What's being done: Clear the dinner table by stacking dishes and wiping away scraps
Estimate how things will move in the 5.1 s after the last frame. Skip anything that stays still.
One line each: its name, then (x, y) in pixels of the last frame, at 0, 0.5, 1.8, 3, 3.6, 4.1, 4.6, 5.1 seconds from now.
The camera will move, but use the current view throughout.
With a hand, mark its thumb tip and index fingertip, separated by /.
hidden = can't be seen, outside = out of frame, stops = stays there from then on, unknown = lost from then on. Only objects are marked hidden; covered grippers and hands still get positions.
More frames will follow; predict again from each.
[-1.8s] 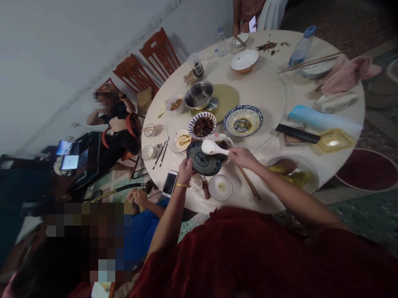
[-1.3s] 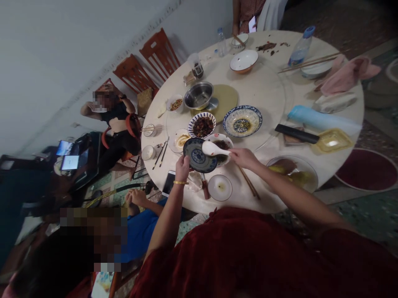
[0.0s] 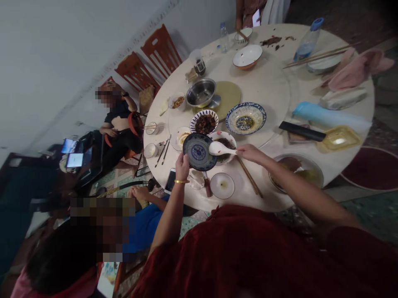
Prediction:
dark blue patterned plate: (199, 152) (200, 151) (199, 153) (173, 150) (171, 157) (185, 164) stops
white serving spoon: (220, 149) (221, 150) (223, 147) (221, 149) (223, 149) (194, 152) (190, 153) (190, 150)
cream plate with sauce smears: (183, 138) (183, 138) (183, 138) (183, 138) (183, 138) (183, 138) (183, 138) (170, 143)
left hand: (188, 153)/(190, 152) (188, 151)/(190, 148) (188, 152)/(189, 151) (169, 160)/(168, 159) (165, 166)/(165, 165) (179, 170)/(179, 170) (176, 152)/(176, 151) (166, 154)/(167, 149)
right hand: (235, 153)/(232, 156) (240, 150)/(235, 149) (240, 151)/(237, 152) (241, 158)/(237, 153) (239, 161)/(240, 156) (201, 166)/(206, 167) (194, 167)/(197, 168) (193, 165)/(196, 166)

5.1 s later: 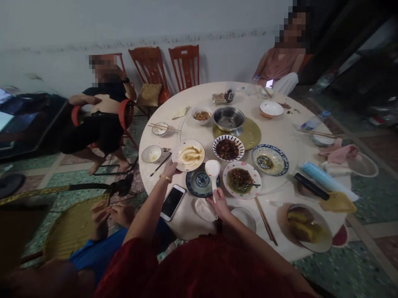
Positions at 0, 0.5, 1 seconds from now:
cream plate with sauce smears: (188, 155) (200, 177) (198, 177)
left hand: (179, 165)/(180, 160) (188, 182)/(189, 176) (193, 184)/(190, 181)

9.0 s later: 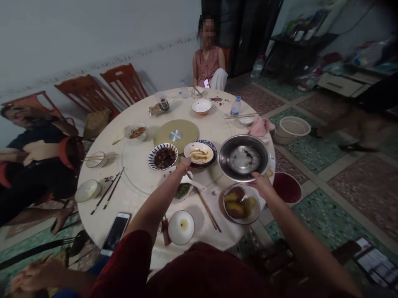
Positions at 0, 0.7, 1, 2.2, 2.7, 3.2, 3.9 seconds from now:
cream plate with sauce smears: hidden (201, 152) (202, 150) (207, 144) (207, 148) hidden hidden
stainless steel basin: (243, 158) (251, 143) (251, 143) (220, 145) stops
white bowl with orange rim: (201, 106) (201, 106) (201, 106) (201, 106) (201, 106) (202, 105) (215, 135)
right hand: (250, 173)/(253, 171) (256, 159)/(259, 154) (257, 158)/(261, 150) (242, 138)/(239, 137) (219, 113)/(219, 116) (208, 109)/(205, 111) (220, 128)/(215, 131)

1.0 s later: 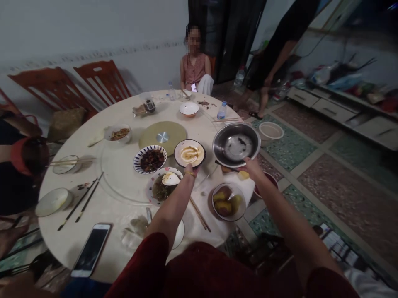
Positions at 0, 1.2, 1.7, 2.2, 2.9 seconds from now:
cream plate with sauce smears: (190, 152) (195, 146) (196, 150) hidden hidden
stainless steel basin: (236, 145) (208, 147) stops
white bowl with orange rim: (189, 108) (189, 108) (189, 108) (190, 109) (204, 137)
right hand: (242, 159)/(245, 152) (228, 141)/(226, 140) (207, 117)/(207, 120) (196, 113)/(193, 115) (208, 131)/(203, 134)

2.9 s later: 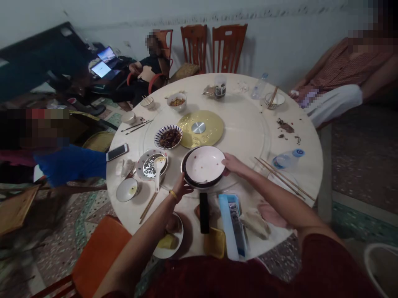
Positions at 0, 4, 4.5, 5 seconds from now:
white bowl with orange rim: (205, 164) (192, 176) stops
small striped rice bowl: (274, 100) (217, 164) (212, 165) (207, 164)
small white bowl: (279, 186) (279, 186) (279, 186) (271, 182)
wooden chopsticks: (149, 206) (149, 206) (149, 206) (153, 195)
wooden chopsticks: (272, 97) (222, 153) (148, 151) hidden
left hand: (184, 172)/(191, 177) (213, 155)/(221, 150) (134, 172)/(140, 172) (156, 198)/(154, 195)
right hand: (222, 163)/(216, 159) (212, 163)/(210, 166) (212, 171)/(212, 171) (266, 175)/(265, 170)

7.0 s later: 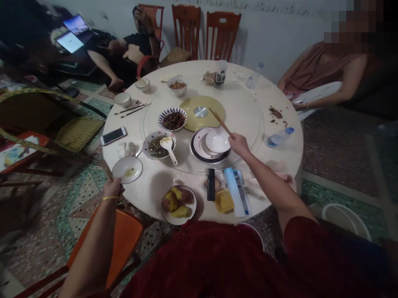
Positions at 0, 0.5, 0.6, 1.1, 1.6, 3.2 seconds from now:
small white bowl with food speck: (127, 170) (208, 139) (213, 141) stops
wooden chopsticks: (224, 126) (229, 125) (242, 132) (247, 148) (190, 191) (186, 217)
wooden chopsticks: (108, 172) (192, 139) (192, 140) (195, 141) (131, 181) (148, 197)
left hand: (122, 178)/(119, 180) (196, 141)/(197, 142) unknown
right hand: (230, 138)/(228, 140) (227, 135)/(226, 137) (235, 137)/(233, 141) (230, 150)/(226, 153) (200, 199)/(195, 192) (198, 203)/(195, 203)

